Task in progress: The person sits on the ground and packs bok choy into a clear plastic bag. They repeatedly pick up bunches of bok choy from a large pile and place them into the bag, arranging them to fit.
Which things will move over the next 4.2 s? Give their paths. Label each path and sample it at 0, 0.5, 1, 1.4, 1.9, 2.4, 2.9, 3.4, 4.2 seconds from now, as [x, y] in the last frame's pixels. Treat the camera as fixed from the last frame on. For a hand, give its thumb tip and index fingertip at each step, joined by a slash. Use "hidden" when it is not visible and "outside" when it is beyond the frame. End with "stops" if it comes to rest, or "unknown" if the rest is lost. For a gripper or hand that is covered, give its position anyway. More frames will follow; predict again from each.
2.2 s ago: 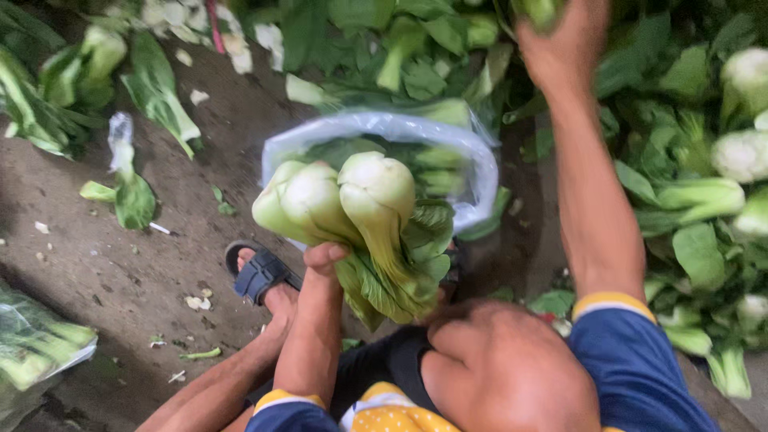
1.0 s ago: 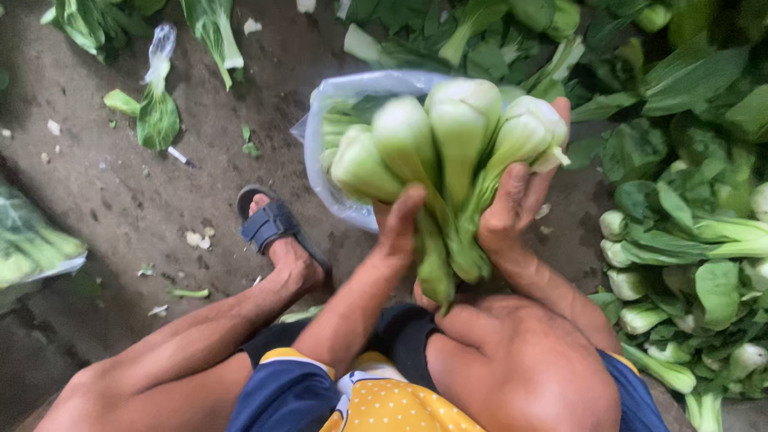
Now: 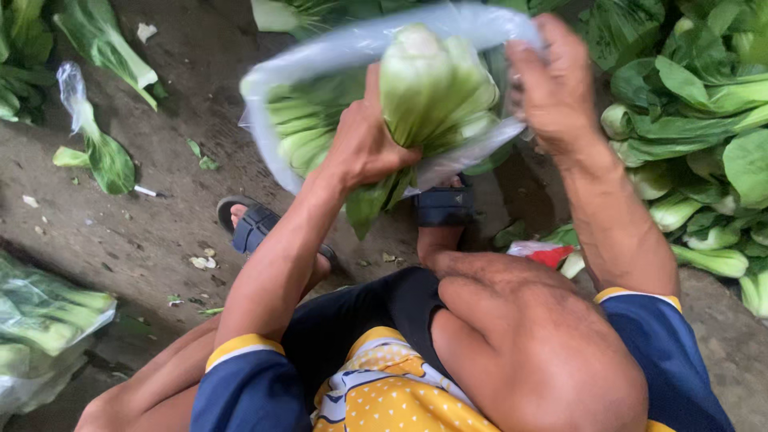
clear plastic bag: [384, 102] [394, 96] [398, 102] [413, 98] [413, 106] [414, 113] [414, 98] [456, 97] [371, 105]
bunch of bok choy: [426, 102] [442, 98] [438, 123] [437, 137] [440, 150] [458, 158] [403, 119] [404, 134] [404, 134]
left hand: [417, 146]/[389, 60] [462, 99]/[438, 11] [465, 102]/[458, 63] [479, 78]/[468, 57] [475, 80]/[467, 72] [497, 80]/[519, 53] [474, 145]/[485, 114] [418, 113]/[408, 98] [228, 109]/[190, 82]
right hand: [518, 46]/[519, 55] [504, 29]/[506, 29] [479, 28]/[491, 30] [518, 50]/[524, 38] unknown

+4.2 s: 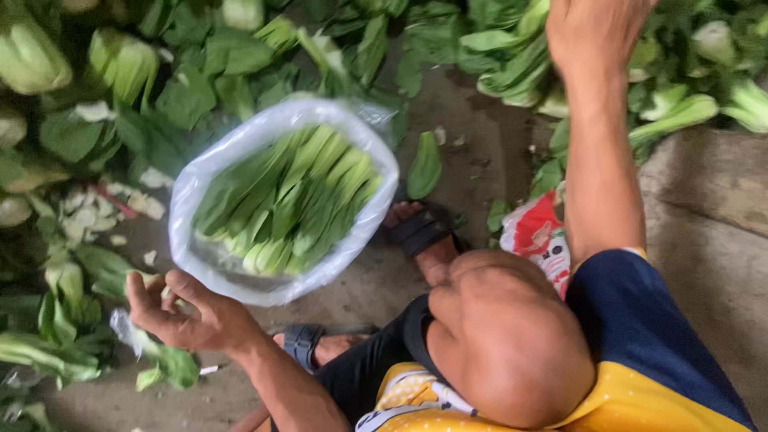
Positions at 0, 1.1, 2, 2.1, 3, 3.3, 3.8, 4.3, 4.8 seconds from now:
small bok choy head: hidden [405, 194] [467, 123] stops
bunch of bok choy: hidden hidden hidden outside [418, 134] [523, 106] [451, 163] [408, 158] [384, 114]
left hand: [180, 265]/[153, 264] [458, 198]/[436, 167] [481, 170]/[467, 102] [503, 169]/[480, 96] [482, 162]/[423, 88] [520, 148]/[500, 76] [445, 189]/[424, 124] [414, 183]/[381, 112] [375, 175]/[315, 117]

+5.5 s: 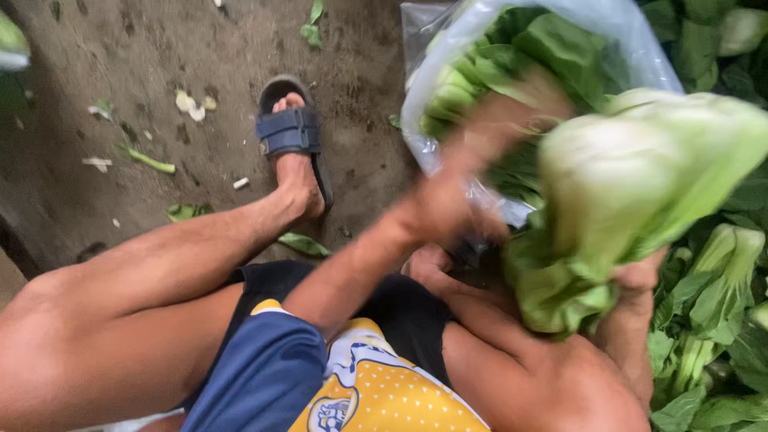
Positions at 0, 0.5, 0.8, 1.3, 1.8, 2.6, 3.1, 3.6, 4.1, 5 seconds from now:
clear plastic bag: [528, 84] [517, 106] [528, 105] [546, 104] [542, 143] [539, 170] [513, 148] stops
bunch of bok choy: [624, 192] [492, 98] [504, 100] [488, 134] [534, 145] [463, 127] [442, 97] stops
bunch of bok choy: hidden hidden hidden hidden hidden hidden [636, 384] [546, 280] [566, 341] [509, 312]
left hand: [510, 157]/[491, 87] [435, 37]/[438, 42] unknown
right hand: [575, 222]/[633, 175] [495, 161]/[523, 60] [530, 81]/[548, 14] [473, 70]/[517, 24] unknown

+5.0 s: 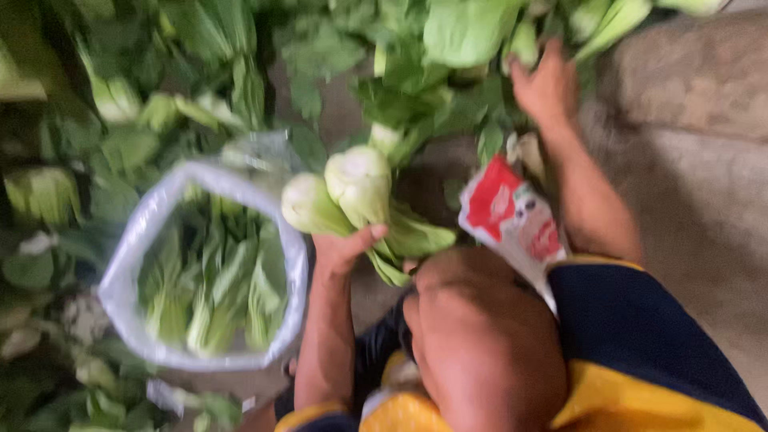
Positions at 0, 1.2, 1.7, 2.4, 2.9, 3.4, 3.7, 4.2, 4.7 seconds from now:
clear plastic bag: [206, 262] [206, 262] [206, 262] [206, 262] [220, 223] [211, 234] [211, 240] [193, 248] [170, 258]
bunch of bok choy: [358, 210] [334, 206] [310, 185] [229, 236] [143, 296] [224, 208] [239, 203] [229, 222] [245, 226]
left hand: [378, 225]/[342, 174] [332, 234]/[314, 187] [336, 219]/[315, 184] [310, 269]/[263, 239] [196, 324]/[175, 282] [257, 235]/[235, 203] [275, 234]/[233, 192] [204, 190]/[178, 180] [208, 186]/[202, 172]
right hand: [516, 52]/[551, 30] [516, 3]/outside [456, 77]/outside [267, 233]/[231, 203] [196, 147]/[208, 133] [213, 127]/[211, 128] [189, 140]/[208, 145] unknown

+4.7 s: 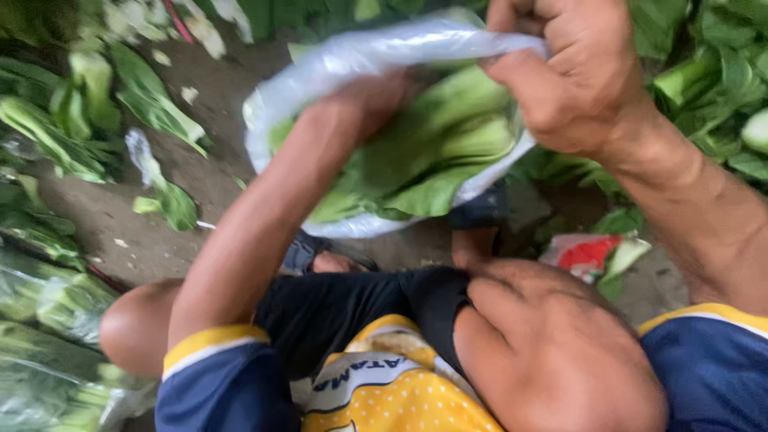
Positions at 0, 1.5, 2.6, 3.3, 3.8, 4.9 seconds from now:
clear plastic bag: [390, 130] [399, 130] [381, 128] [350, 119] stops
bunch of bok choy: [426, 138] [420, 120] [375, 131] stops
bunch of bok choy: hidden hidden hidden [521, 227] [544, 237] [475, 136]
left hand: [432, 66]/[432, 42] [490, 158]/[488, 148] [220, 191]/[203, 192] [525, 245]/[528, 189] [549, 246]/[590, 160] [481, 174]/[439, 71]
right hand: [500, 43]/[502, 48] [515, 181]/[531, 170] [558, 76]/[546, 94] [751, 181]/[745, 176] [630, 225]/[708, 207] [744, 147]/outside

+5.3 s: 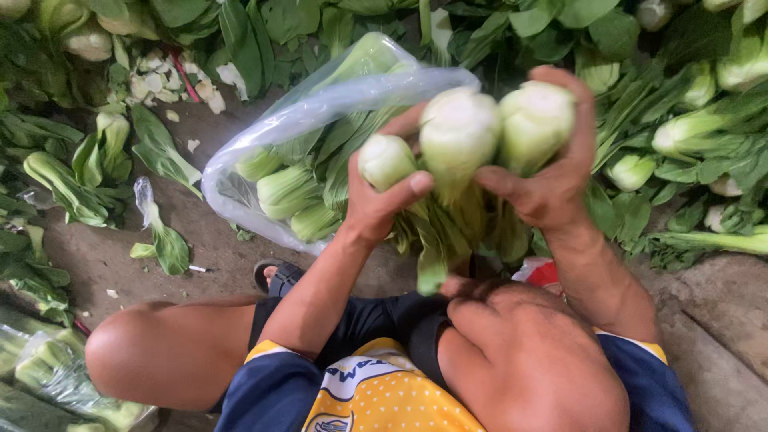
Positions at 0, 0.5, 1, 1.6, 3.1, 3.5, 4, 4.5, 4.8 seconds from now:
clear plastic bag: [324, 146] [324, 146] [324, 146] [324, 146] [324, 146] [327, 113] [327, 104] [324, 113] [323, 119]
bunch of bok choy: [462, 162] [448, 188] [442, 229] [440, 228] [326, 111] [352, 76] [244, 155] [262, 165] [280, 181]
left hand: [436, 187]/[432, 120] [428, 217]/[416, 147] [397, 252]/[411, 161] [392, 244]/[405, 160] [335, 160]/[296, 118] [281, 178]/[231, 176] [212, 170]/[213, 164] unknown
right hand: [467, 179]/[535, 86] [495, 193]/[533, 96] [547, 185]/[564, 154] unknown

